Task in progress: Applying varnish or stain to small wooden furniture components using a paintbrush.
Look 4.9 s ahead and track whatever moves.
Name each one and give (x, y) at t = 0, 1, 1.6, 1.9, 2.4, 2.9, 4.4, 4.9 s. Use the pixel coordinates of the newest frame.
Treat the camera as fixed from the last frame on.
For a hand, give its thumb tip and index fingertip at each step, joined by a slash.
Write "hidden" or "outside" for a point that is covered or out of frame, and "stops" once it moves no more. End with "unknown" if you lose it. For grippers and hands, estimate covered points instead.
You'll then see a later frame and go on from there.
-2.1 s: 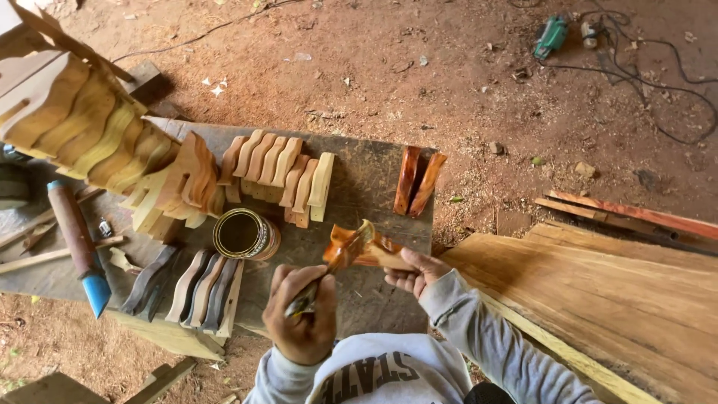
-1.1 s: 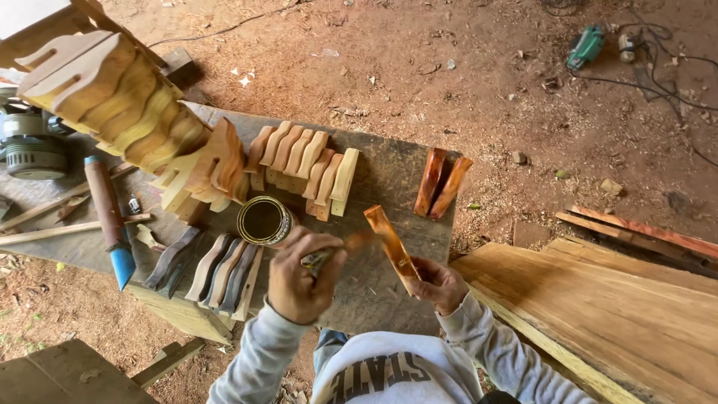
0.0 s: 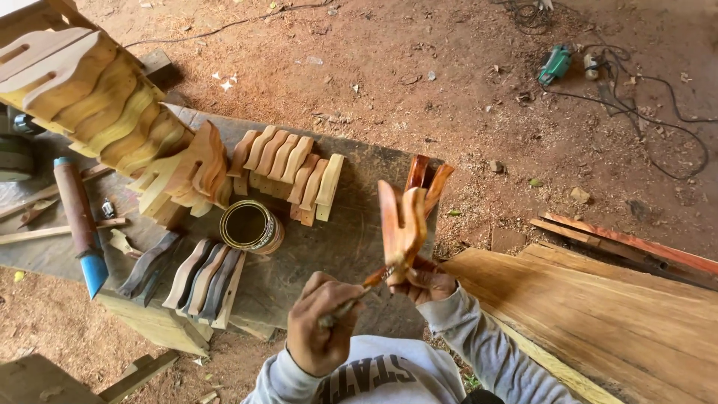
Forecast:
paintbrush: (359, 292) (340, 268) (329, 278) (332, 283) (315, 282) (321, 287) (360, 245) (358, 244)
amber varnished wooden piece: (402, 230) (416, 235) (429, 213) (411, 213) (386, 259) (374, 215) stops
left hand: (360, 302)/(362, 295) (342, 267)/(340, 265) (327, 281)/(327, 280) (337, 286)/(332, 282) (309, 294)/(303, 285) (313, 298)/(311, 291) (353, 260)/(366, 251) (353, 248)/(365, 243)
right hand: (411, 274)/(398, 258) (407, 274)/(415, 253) (418, 261)/(422, 239) (406, 257)/(405, 243) (382, 293)/(380, 284) (367, 244)/(377, 237) (403, 260)/(405, 250) (389, 208)/(386, 184)

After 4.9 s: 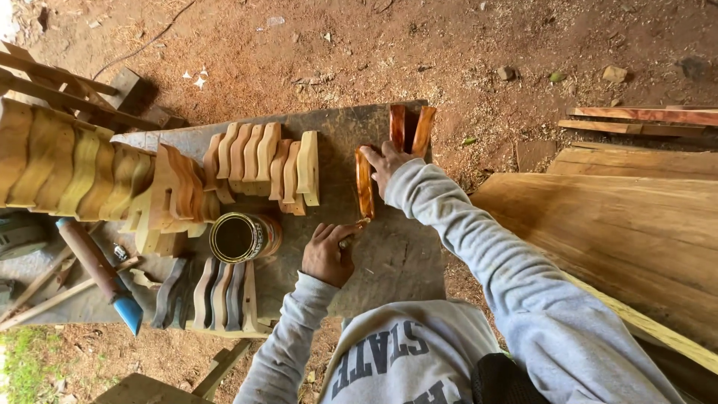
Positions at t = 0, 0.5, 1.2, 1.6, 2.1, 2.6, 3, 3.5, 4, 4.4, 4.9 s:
paintbrush: (352, 232) (356, 216) (355, 211) (351, 198) (363, 221) (347, 238) (351, 218) (358, 182) (344, 185) (354, 191) (365, 201)
left hand: (349, 237)/(360, 229) (357, 225)/(363, 219) (354, 226)/(365, 218) (346, 227)/(362, 205) (357, 236)/(370, 221) (346, 249)/(353, 238) (352, 219)/(353, 215) (354, 187)/(358, 174) (350, 203)/(357, 190) (358, 200)/(362, 193) (362, 220)/(375, 206)
right hand: (380, 176)/(369, 151) (367, 178)/(366, 149) (378, 173)/(365, 149) (379, 171)/(366, 150) (383, 170)/(371, 149) (381, 165)/(370, 145) (375, 169)/(366, 151) (377, 159)/(368, 156) (376, 154)/(366, 142) (404, 195)/(406, 181) (369, 279)/(372, 263)

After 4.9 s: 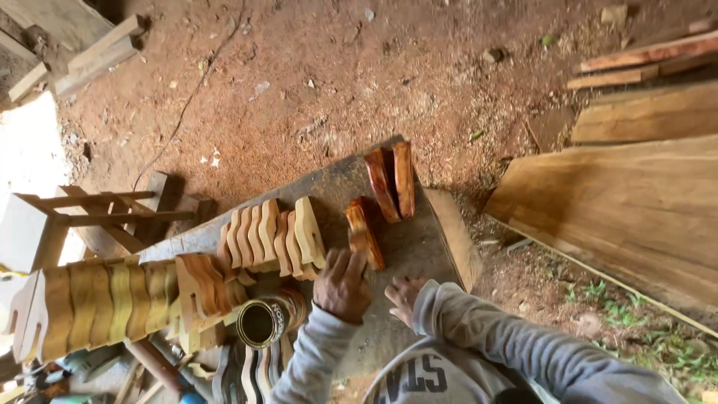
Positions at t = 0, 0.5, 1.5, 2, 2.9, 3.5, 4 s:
paintbrush: (358, 249) (331, 248) (317, 273) (311, 263) (310, 223) (338, 241) (329, 230)
left hand: (360, 269)/(369, 252) (335, 267)/(334, 257) (315, 274)/(314, 274) (313, 251)/(315, 260) (317, 211)/(318, 221) (343, 245)/(341, 240) (337, 231)/(335, 226)
right hand: (392, 311)/(393, 294) (399, 320)/(393, 300) (429, 285)/(427, 271) (428, 288)/(420, 278) (428, 282)/(429, 274) (432, 275)/(433, 268) (397, 248)/(403, 222)

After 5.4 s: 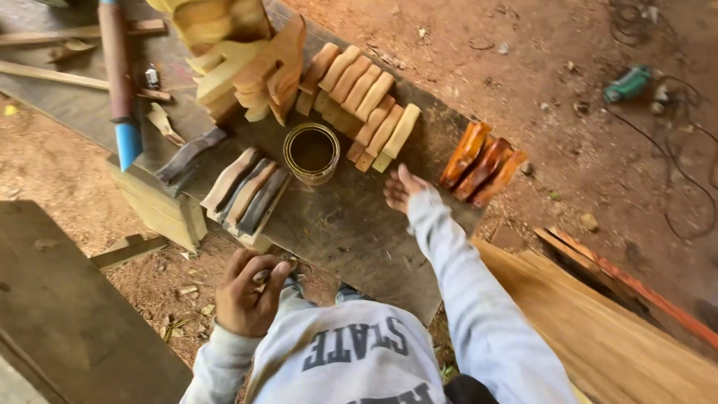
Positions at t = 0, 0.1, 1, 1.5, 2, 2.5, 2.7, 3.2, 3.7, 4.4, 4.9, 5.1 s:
paintbrush: (267, 274) (252, 289) (318, 162) (323, 161) (297, 149) (304, 167) (313, 147) (305, 161) (301, 158) (274, 213) (368, 207) (396, 207)
orange-brown varnished wooden piece: (499, 178) (499, 178) (499, 178) (499, 178) (499, 178) (499, 178) (499, 178) (499, 178) (499, 178) (499, 178) (496, 174) (510, 168)
pale unvarnished wooden piece: (397, 137) (400, 140) (428, 276) (439, 296) (443, 302) (427, 285) (446, 269) hidden hidden (445, 268) stops
left hand: (287, 263)/(285, 267) (264, 286)/(263, 286) (323, 167)/(318, 158) (323, 153)/(316, 153) (297, 140)/(287, 137) (299, 156)/(290, 156) (307, 143)/(302, 148) (308, 154)/(296, 154) (306, 153)/(301, 153) (248, 211)/(253, 206) (347, 206)/(351, 204) (379, 209)/(383, 207)
right hand: (400, 172)/(399, 177) (398, 153)/(392, 164) (427, 304)/(437, 297) (455, 318)/(446, 319) (457, 323)/(446, 326) (443, 309)/(450, 295) (456, 299)/(467, 285) (358, 196)/(369, 201) (349, 184)/(367, 184) (516, 159)/(499, 168) (502, 169)/(501, 172) (518, 167)/(513, 171)

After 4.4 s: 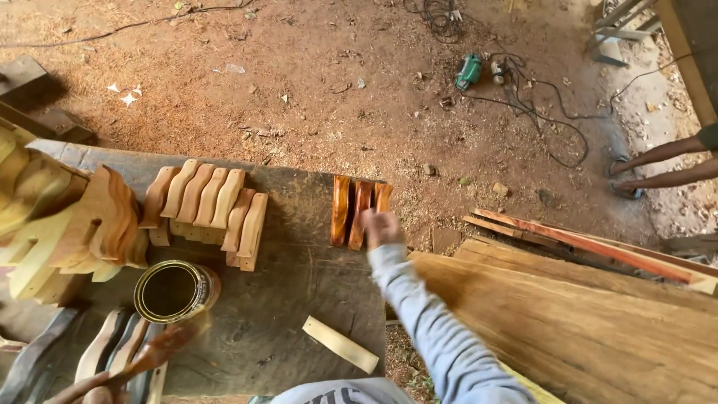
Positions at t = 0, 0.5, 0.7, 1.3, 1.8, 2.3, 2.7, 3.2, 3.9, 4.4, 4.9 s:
paintbrush: (140, 364) (227, 331) (255, 323) (323, 273) (329, 278) (337, 275) (335, 277) (352, 265) (324, 295) (314, 305) (313, 300)
orange-brown varnished wooden piece: (381, 202) (377, 215) (385, 209) (403, 219) (405, 216) (407, 219) (414, 223) (420, 223) (398, 225) (383, 217) (383, 216)
left hand: (97, 382)/(106, 369) (195, 346)/(203, 339) (231, 337)/(238, 330) (309, 288)/(309, 279) (312, 294)/(313, 283) (320, 290)/(319, 279) (319, 293)/(318, 283) (337, 269)/(340, 265) (310, 299)/(312, 296) (296, 312)/(299, 307) (297, 306)/(302, 301)
right hand: (367, 217)/(363, 224) (379, 211)/(383, 210) (388, 207)/(389, 209) (429, 209)/(414, 216) (429, 213)/(413, 216) (432, 216)/(416, 222) (433, 220)/(422, 224) (434, 219)/(422, 224) (413, 214)/(404, 223) (384, 212)/(385, 211) (387, 192)/(399, 186)

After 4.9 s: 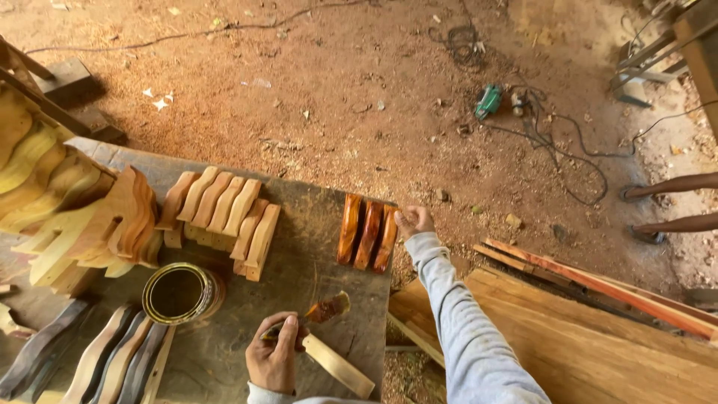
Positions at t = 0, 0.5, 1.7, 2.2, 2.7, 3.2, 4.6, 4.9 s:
paintbrush: (307, 316) (290, 320) (303, 304) (295, 310) (272, 336) (268, 330) (240, 320) (244, 326)
dark red varnished wooden piece: (368, 235) (359, 236) (368, 248) (368, 256) (356, 252) (357, 240) (302, 243) (294, 260)
orange-brown varnished wooden piece: (387, 238) (383, 256) stops
left hand: (291, 321)/(296, 316) (272, 325)/(277, 320) (286, 316)/(291, 308) (277, 320)/(282, 312) (258, 342)/(262, 335) (253, 338)/(256, 330) (233, 339)/(232, 328) (242, 342)/(243, 333)
right hand: (394, 215)/(406, 210) (363, 199)/(372, 198) (403, 201)/(399, 216) (405, 204)/(403, 219) (369, 200)/(376, 201) (370, 204)/(371, 200) (345, 180)/(341, 198) (343, 188)/(340, 206)

